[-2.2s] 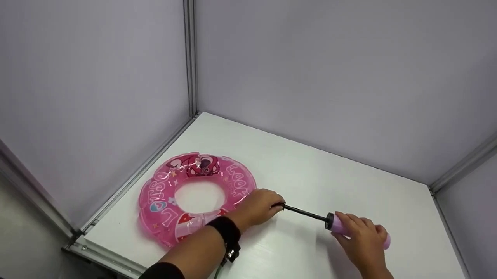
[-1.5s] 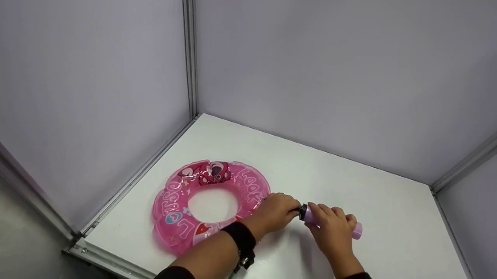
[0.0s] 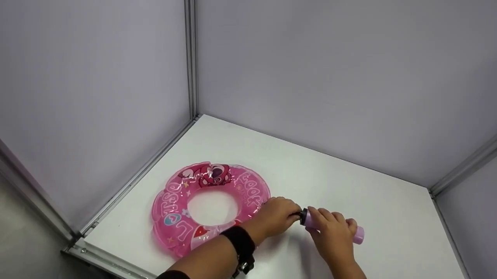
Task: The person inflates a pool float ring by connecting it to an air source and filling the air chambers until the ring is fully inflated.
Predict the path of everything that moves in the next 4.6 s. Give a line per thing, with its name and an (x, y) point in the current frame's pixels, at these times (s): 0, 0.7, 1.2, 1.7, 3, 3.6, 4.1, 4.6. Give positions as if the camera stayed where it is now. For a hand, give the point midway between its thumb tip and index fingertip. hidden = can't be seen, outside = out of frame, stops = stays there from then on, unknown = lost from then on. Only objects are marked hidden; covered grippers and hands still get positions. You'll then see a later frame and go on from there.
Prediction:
purple hand pump with black rod: (315, 220) (342, 230) (334, 224) (315, 221) (322, 220) (321, 222) (356, 236) (329, 222)
right hand: (309, 217) (339, 227) (332, 222) (309, 217) (315, 218) (316, 220) (350, 231) (326, 220)

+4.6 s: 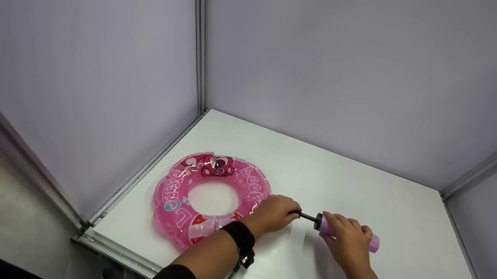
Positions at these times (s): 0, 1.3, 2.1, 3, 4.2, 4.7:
purple hand pump with black rod: (328, 225) (355, 239) (314, 222) (356, 241) (330, 228) (355, 238)
right hand: (324, 223) (351, 235) (307, 219) (351, 237) (326, 225) (348, 234)

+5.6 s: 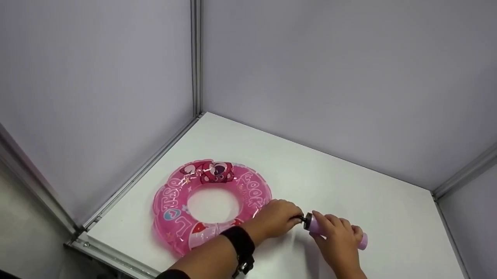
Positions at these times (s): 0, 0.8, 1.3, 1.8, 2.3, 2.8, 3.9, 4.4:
purple hand pump with black rod: (319, 226) (361, 238) (338, 230) (316, 225) (346, 235) (349, 233) (336, 230) (359, 236)
right hand: (313, 222) (355, 234) (333, 227) (310, 220) (341, 231) (342, 230) (331, 227) (352, 233)

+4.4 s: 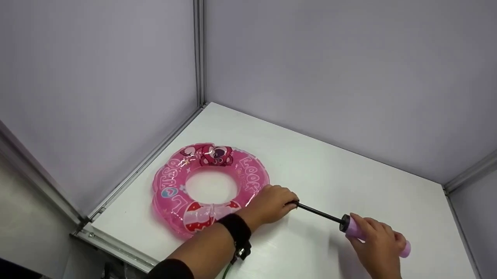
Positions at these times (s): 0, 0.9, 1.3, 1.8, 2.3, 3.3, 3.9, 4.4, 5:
purple hand pump with black rod: (353, 226) (315, 211) (345, 223) (337, 216) (312, 209) (353, 223) (312, 209) (320, 210) (354, 220)
right hand: (347, 223) (309, 208) (340, 219) (332, 212) (306, 206) (347, 219) (306, 205) (315, 207) (348, 217)

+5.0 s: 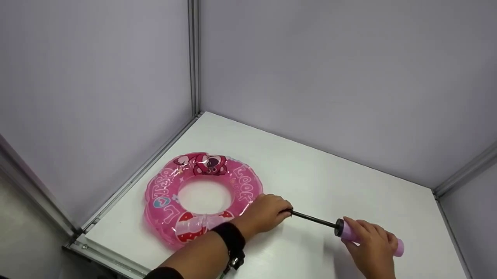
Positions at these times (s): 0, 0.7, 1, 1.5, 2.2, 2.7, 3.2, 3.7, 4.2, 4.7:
purple hand pump with black rod: (347, 230) (306, 217) (307, 216) (342, 229) (313, 219) (305, 216) (330, 223) (340, 223) (307, 216) (310, 215)
right hand: (341, 227) (300, 213) (302, 213) (336, 225) (308, 216) (300, 212) (325, 220) (333, 221) (301, 212) (305, 212)

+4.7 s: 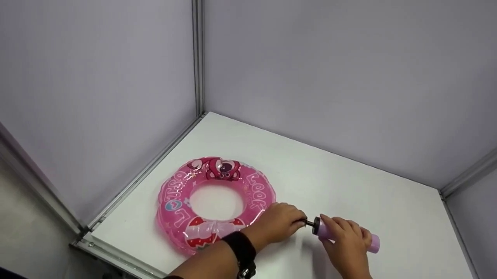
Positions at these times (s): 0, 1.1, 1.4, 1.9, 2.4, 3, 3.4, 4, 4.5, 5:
purple hand pump with black rod: (326, 229) (333, 228) (320, 228) (333, 227) (367, 240) (325, 226) (324, 227) (365, 242) (331, 229) (320, 226)
right hand: (320, 225) (327, 226) (314, 224) (328, 225) (360, 236) (318, 222) (318, 224) (359, 239) (326, 226) (314, 223)

